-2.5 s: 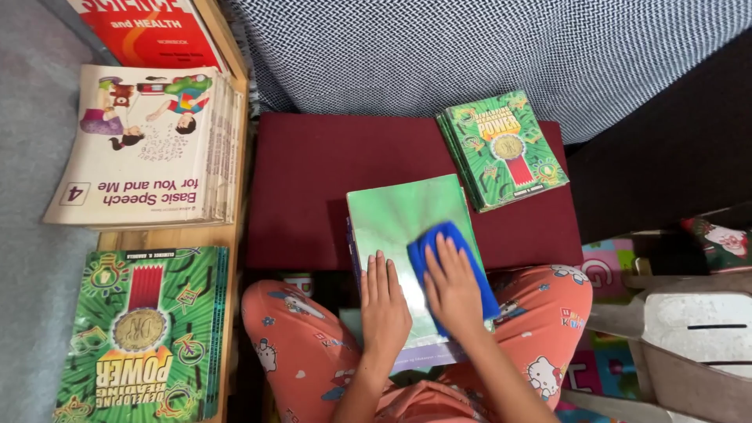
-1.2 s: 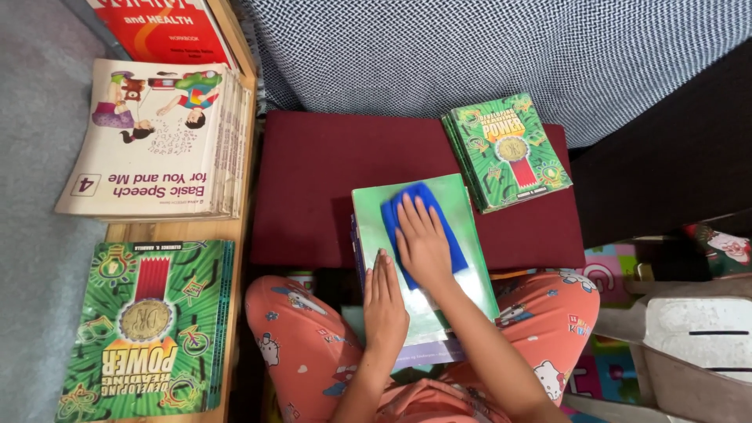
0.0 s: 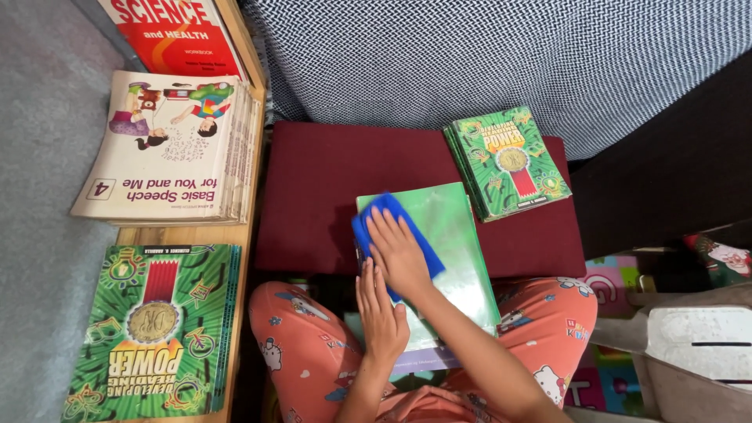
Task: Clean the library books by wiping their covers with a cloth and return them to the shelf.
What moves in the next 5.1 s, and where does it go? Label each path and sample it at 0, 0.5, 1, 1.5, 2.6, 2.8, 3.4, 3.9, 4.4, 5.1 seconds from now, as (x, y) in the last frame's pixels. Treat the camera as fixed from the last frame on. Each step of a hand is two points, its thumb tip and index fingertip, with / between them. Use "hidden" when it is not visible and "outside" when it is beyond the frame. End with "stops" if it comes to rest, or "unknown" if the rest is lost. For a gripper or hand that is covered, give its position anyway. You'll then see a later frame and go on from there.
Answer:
blue cloth: (396, 244) (417, 294) (398, 250) (401, 263) (415, 248) (407, 216) (432, 292) (420, 239) (438, 265) (449, 294)
left hand: (398, 303)/(378, 268) (392, 315)/(380, 271) (395, 313)/(379, 270) (395, 313)/(379, 271) (408, 272)/(386, 236) (407, 265)/(385, 232) (403, 262)/(388, 237) (386, 266)/(384, 235) (398, 262)/(393, 243) (405, 261)/(394, 241)
right hand: (370, 245)/(366, 219) (383, 301)/(377, 269) (372, 251)/(370, 222) (379, 268)/(373, 239) (391, 250)/(389, 224) (385, 212)/(384, 187) (404, 291)/(399, 264) (396, 237)/(395, 212) (412, 260)/(413, 234) (422, 288)/(422, 261)

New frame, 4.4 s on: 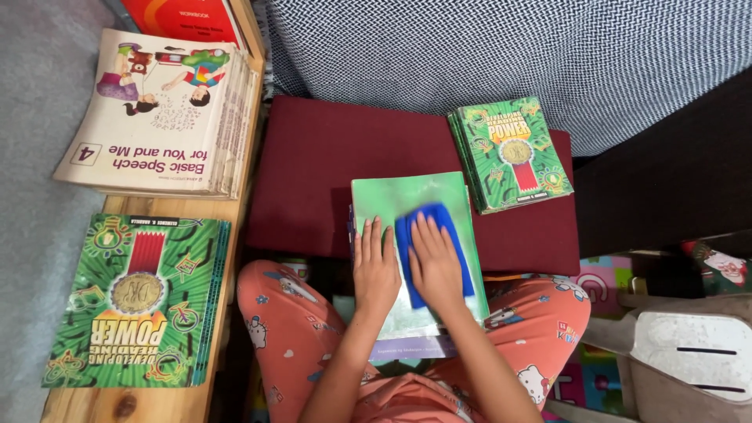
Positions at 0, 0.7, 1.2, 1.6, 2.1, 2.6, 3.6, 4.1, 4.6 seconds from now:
blue cloth: (434, 255) (442, 285) (437, 201) (462, 283) (456, 198) (475, 290) (466, 283) (439, 214) (440, 282)
right hand: (408, 248)/(411, 223) (416, 277)/(418, 250) (412, 195)/(415, 170) (437, 277)/(440, 249) (435, 190)/(436, 166) (456, 286)/(457, 259) (441, 277)/(443, 250) (413, 208)/(413, 184) (413, 277)/(414, 250)

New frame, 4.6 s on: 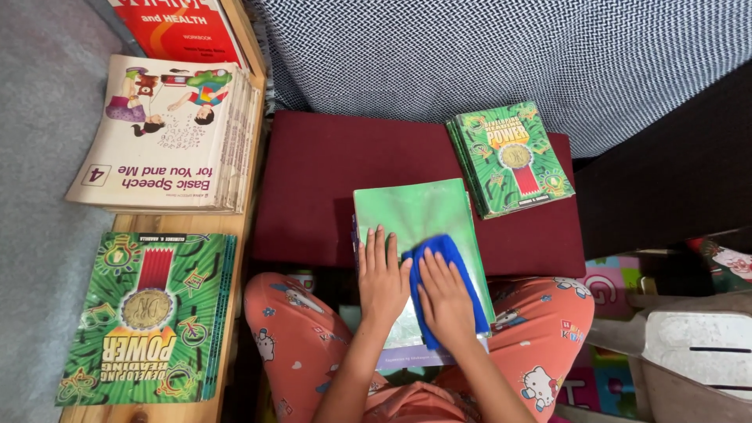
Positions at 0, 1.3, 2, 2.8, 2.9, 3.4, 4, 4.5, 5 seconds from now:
blue cloth: (444, 290) (427, 252) (436, 285) (430, 279) (419, 263) (395, 241) (402, 257) (412, 277) (417, 261)
left hand: (410, 258)/(394, 236) (411, 264)/(394, 235) (410, 268)/(395, 234) (406, 271)/(391, 232) (403, 274)/(390, 232) (398, 292)/(392, 241) (383, 286)/(379, 240) (386, 290)/(379, 242) (396, 283)/(387, 238)
right hand: (417, 286)/(417, 259) (402, 248)/(401, 222) (409, 285)/(405, 255) (402, 277)/(399, 250) (391, 266)/(388, 237) (380, 248)/(370, 217) (379, 265)/(375, 234) (385, 282)/(383, 248) (393, 263)/(387, 236)

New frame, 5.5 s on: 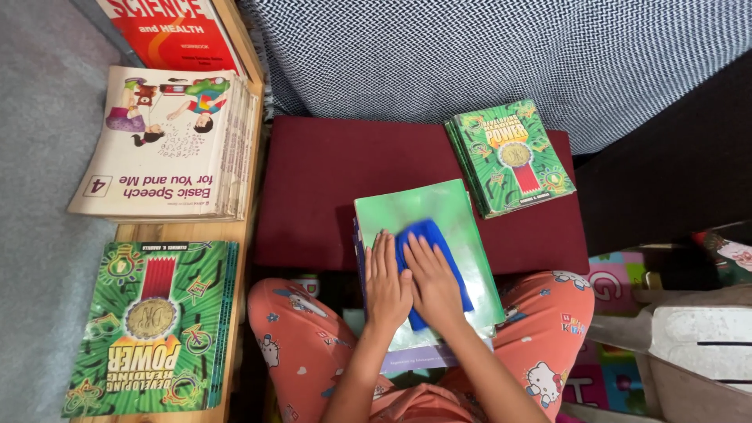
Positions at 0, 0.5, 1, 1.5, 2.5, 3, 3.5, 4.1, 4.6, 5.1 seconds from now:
blue cloth: (431, 271) (446, 292) (434, 232) (441, 280) (449, 243) (458, 258) (466, 226) (479, 297) (457, 216) (464, 286)
left hand: (408, 269)/(392, 236) (389, 262)/(394, 235) (388, 245)/(392, 219) (399, 248)/(395, 228) (409, 253)/(405, 229) (409, 248)/(405, 228) (408, 247)/(395, 224) (408, 247)/(396, 223) (408, 247)/(394, 225) (400, 244)/(395, 226)
right hand: (405, 273)/(402, 244) (423, 291)/(418, 264) (409, 229)/(409, 204) (413, 276)/(412, 250) (424, 237)/(426, 212) (431, 252)/(433, 227) (443, 219)/(446, 196) (459, 291)/(462, 264) (433, 210)/(435, 187) (439, 279)/(442, 253)

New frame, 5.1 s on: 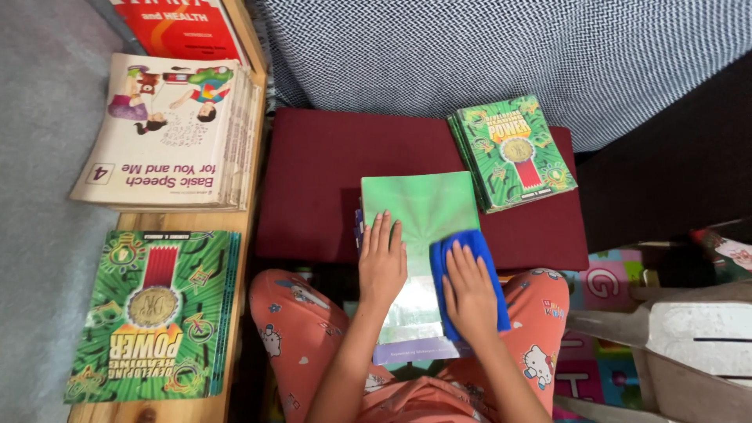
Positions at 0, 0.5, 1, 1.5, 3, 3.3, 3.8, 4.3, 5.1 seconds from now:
blue cloth: (468, 284) (448, 207) (450, 289) (432, 208) (436, 276) (417, 213) (393, 255) (422, 263) (422, 276)
left hand: (404, 242)/(399, 223) (404, 243)/(399, 223) (401, 244)/(401, 224) (399, 243)/(400, 221) (408, 243)/(399, 220) (406, 242)/(394, 217) (399, 258)/(395, 237) (447, 260)/(441, 237) (442, 268)/(441, 240)
right hand: (443, 277)/(446, 251) (423, 200)/(424, 177) (425, 284)/(426, 258) (407, 201)/(410, 179) (406, 274)/(404, 246) (394, 208)/(395, 184) (395, 272)/(387, 246) (455, 266)/(451, 240) (455, 261)/(453, 239)

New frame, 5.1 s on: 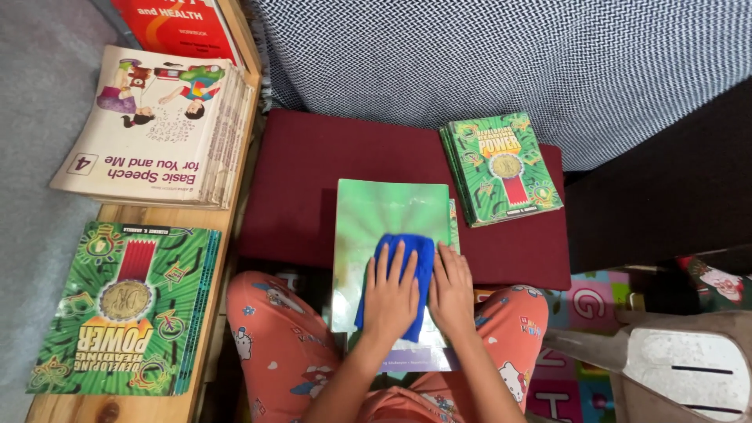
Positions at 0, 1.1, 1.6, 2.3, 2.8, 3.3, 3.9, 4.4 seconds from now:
blue cloth: (396, 286) (411, 283) (421, 251) (408, 219) (399, 302) (394, 226) (392, 255) (392, 280)
left hand: (416, 280)/(418, 252) (433, 280)/(438, 250) (441, 246)/(445, 221) (427, 211)/(425, 187) (424, 295)/(422, 264) (415, 219)/(412, 195) (415, 248)/(413, 221) (416, 274)/(412, 246)
right hand: (431, 273)/(432, 251) (441, 281)/(451, 247) (443, 282)/(453, 247) (442, 278)/(448, 247) (439, 279)/(442, 248) stops

